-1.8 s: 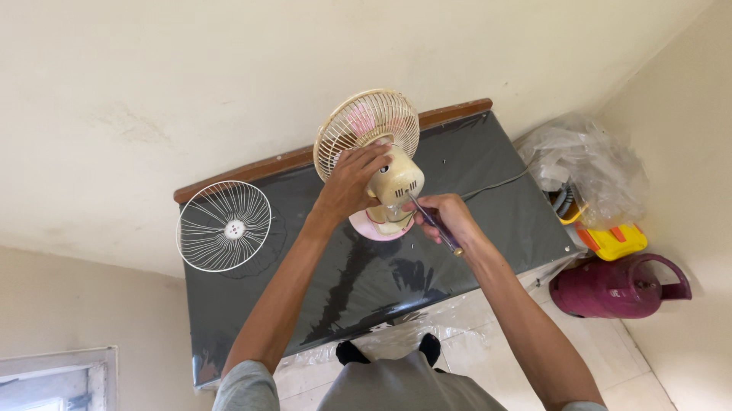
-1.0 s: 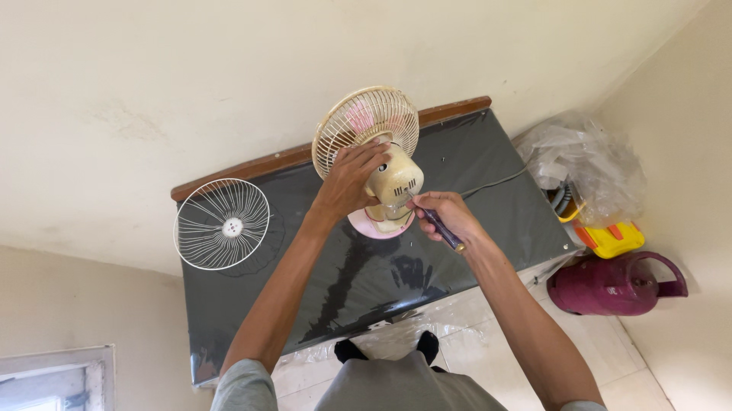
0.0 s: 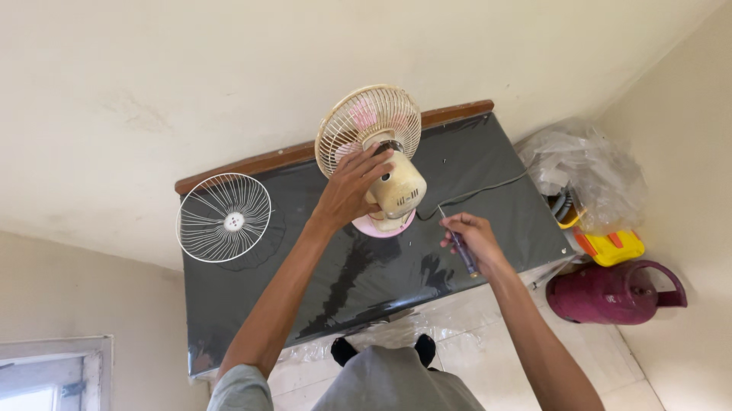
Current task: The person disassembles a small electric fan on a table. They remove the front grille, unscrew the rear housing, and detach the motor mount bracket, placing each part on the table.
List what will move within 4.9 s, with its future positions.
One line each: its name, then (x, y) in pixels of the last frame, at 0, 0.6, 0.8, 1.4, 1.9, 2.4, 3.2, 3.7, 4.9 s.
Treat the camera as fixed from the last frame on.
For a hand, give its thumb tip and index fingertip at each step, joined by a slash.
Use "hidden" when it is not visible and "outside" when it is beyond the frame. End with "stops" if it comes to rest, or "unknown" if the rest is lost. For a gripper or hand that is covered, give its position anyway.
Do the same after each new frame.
cream plastic motor housing: (398, 185) (402, 201) (404, 209) (407, 230) (374, 237) (316, 216) (292, 180) (289, 171) (288, 175)
left hand: (381, 209)/(393, 167) (386, 227)/(396, 186) (385, 236)/(397, 195) (385, 250)/(381, 207) (356, 262)/(346, 235) (311, 240)/(288, 220) (284, 209)/(265, 187) (284, 205)/(262, 178) (285, 212)/(259, 185)
right hand: (448, 222)/(442, 224) (439, 228)/(450, 223) (438, 213)/(445, 213) (431, 224)/(421, 214) (394, 248)/(390, 218) (333, 234)/(333, 202) (302, 202)/(307, 169) (297, 191)/(300, 158) (300, 193)/(300, 163)

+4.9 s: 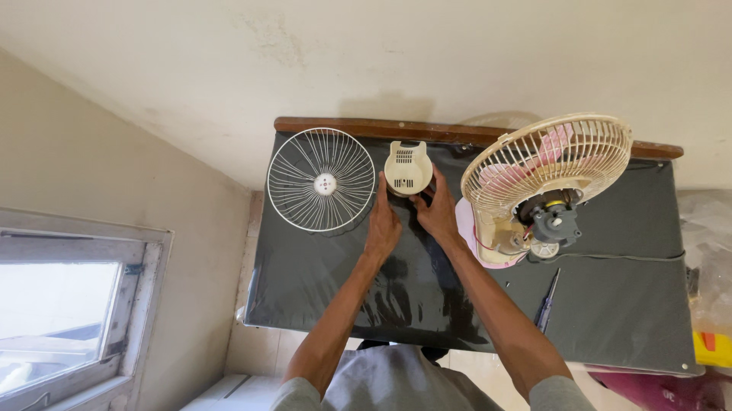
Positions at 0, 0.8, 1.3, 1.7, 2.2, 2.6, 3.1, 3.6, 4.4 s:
left hand: (390, 210)/(378, 172) (390, 209)/(379, 169) (400, 235)/(397, 204) (453, 244)/(456, 225) (538, 204)/(497, 155) (568, 204)/(529, 140) (572, 209)/(538, 149) (569, 208)/(536, 147) (560, 218)/(539, 160)
right hand: (415, 196)/(431, 163) (416, 195)/(438, 157) (461, 254)/(474, 225) (542, 292)/(552, 274) (548, 273)/(577, 250) (549, 272)/(571, 249) (550, 270)/(574, 246) (542, 264)/(563, 245) (542, 269)/(571, 253)

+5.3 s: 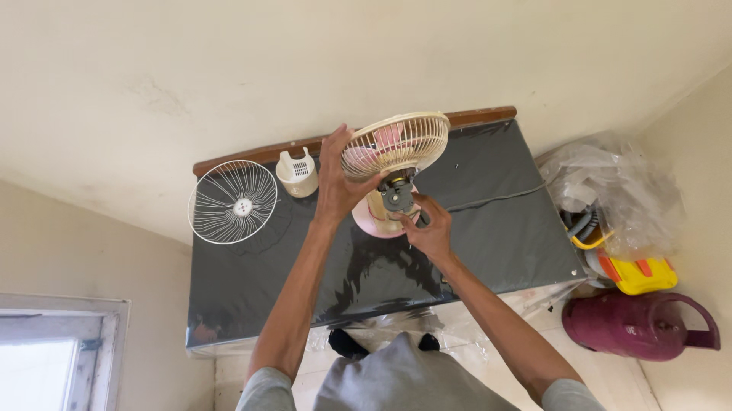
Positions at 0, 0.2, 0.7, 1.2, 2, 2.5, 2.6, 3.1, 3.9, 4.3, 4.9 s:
purple-handled screwdriver: (448, 273) (448, 273) (448, 273) (448, 273) (452, 244) (470, 227) (479, 212) (435, 195) (411, 188) (391, 185) (383, 178)
left hand: (382, 175)/(350, 134) (383, 174)/(355, 127) (383, 184)/(358, 141) (383, 183)/(346, 132) (383, 247)/(373, 229) (384, 239)/(382, 230) (377, 231)/(376, 223) (377, 211)/(379, 200) (360, 193)/(353, 185) (368, 186)/(324, 147) (382, 206)/(385, 195)
right hand: (397, 216)/(408, 199) (394, 216)/(408, 198) (394, 219)/(407, 201) (406, 230)/(414, 201) (445, 255)/(457, 239) (469, 239)/(473, 226) (481, 222)/(481, 206) (445, 202)/(435, 188) (417, 199)/(402, 185) (407, 193)/(393, 188) (383, 187)/(379, 164)

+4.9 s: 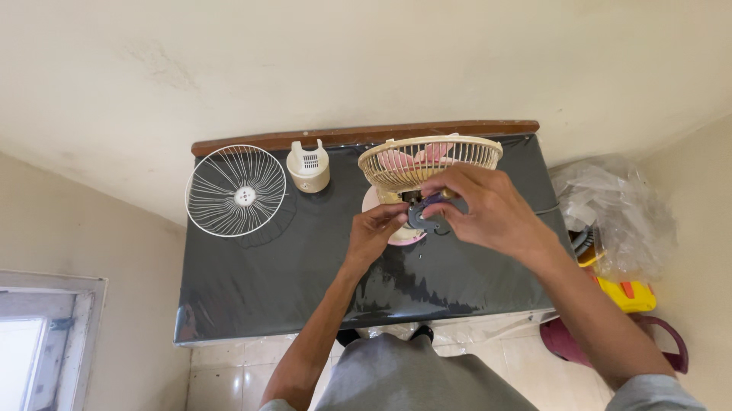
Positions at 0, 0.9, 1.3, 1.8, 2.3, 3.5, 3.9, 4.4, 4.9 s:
cream and pink table fan: (426, 183) (416, 182) (412, 180) stops
purple-handled screwdriver: (435, 203) (427, 203) (423, 203) (427, 199) (421, 200) (420, 195) (421, 195) (426, 198) (429, 197)
right hand: (427, 209)/(428, 186) (412, 216)/(434, 185) (421, 197)/(439, 177) (425, 193)/(426, 180) (425, 189)/(424, 177) (423, 187)/(427, 175) (426, 186)/(430, 172) (433, 190)/(427, 175) (422, 196)/(429, 175)

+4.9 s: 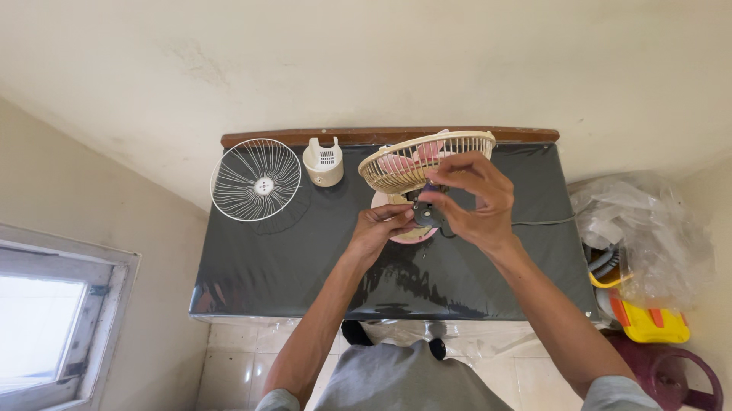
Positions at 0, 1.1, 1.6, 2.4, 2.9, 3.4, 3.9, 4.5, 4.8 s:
purple-handled screwdriver: (428, 193) (429, 195) (429, 197) (431, 196) (431, 197) (427, 197) (429, 193) (433, 197) (447, 193)
right hand: (424, 194)/(431, 173) (425, 199)/(430, 180) (429, 186)/(432, 170) (431, 189)/(435, 172) (433, 191)/(436, 172) (430, 193)/(433, 176) (427, 197)/(433, 177) (441, 195)/(440, 179) (458, 187)/(460, 174)

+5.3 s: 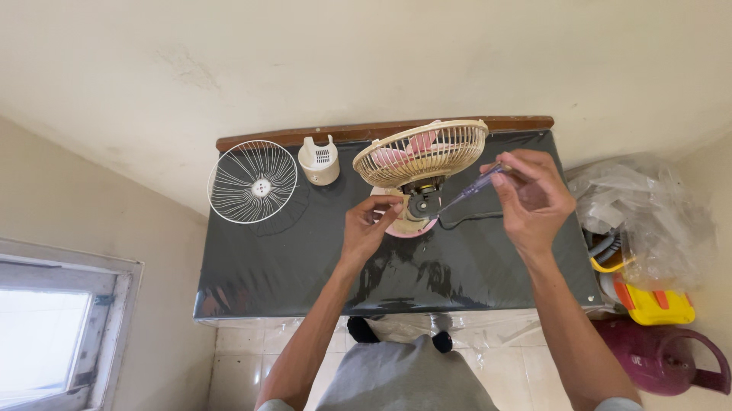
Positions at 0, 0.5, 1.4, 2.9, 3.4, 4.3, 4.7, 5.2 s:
purple-handled screwdriver: (472, 188) (478, 215) (483, 239) (486, 230) (488, 228) (469, 219) (466, 221) (465, 215)
small metal screw: (403, 202) (378, 230) hidden (308, 217) stops
left hand: (399, 207)/(398, 200) (376, 235)/(375, 227) (317, 231)/(313, 231) (333, 229)/(328, 224) (411, 225)/(402, 197) (418, 221)/(409, 195) stops
right hand: (494, 174)/(504, 155) (504, 201)/(509, 183) (512, 225)/(512, 215) (520, 231)/(517, 231) (495, 255)/(486, 230) (473, 225)/(461, 205) (472, 227)/(458, 211) (477, 223)/(461, 209)

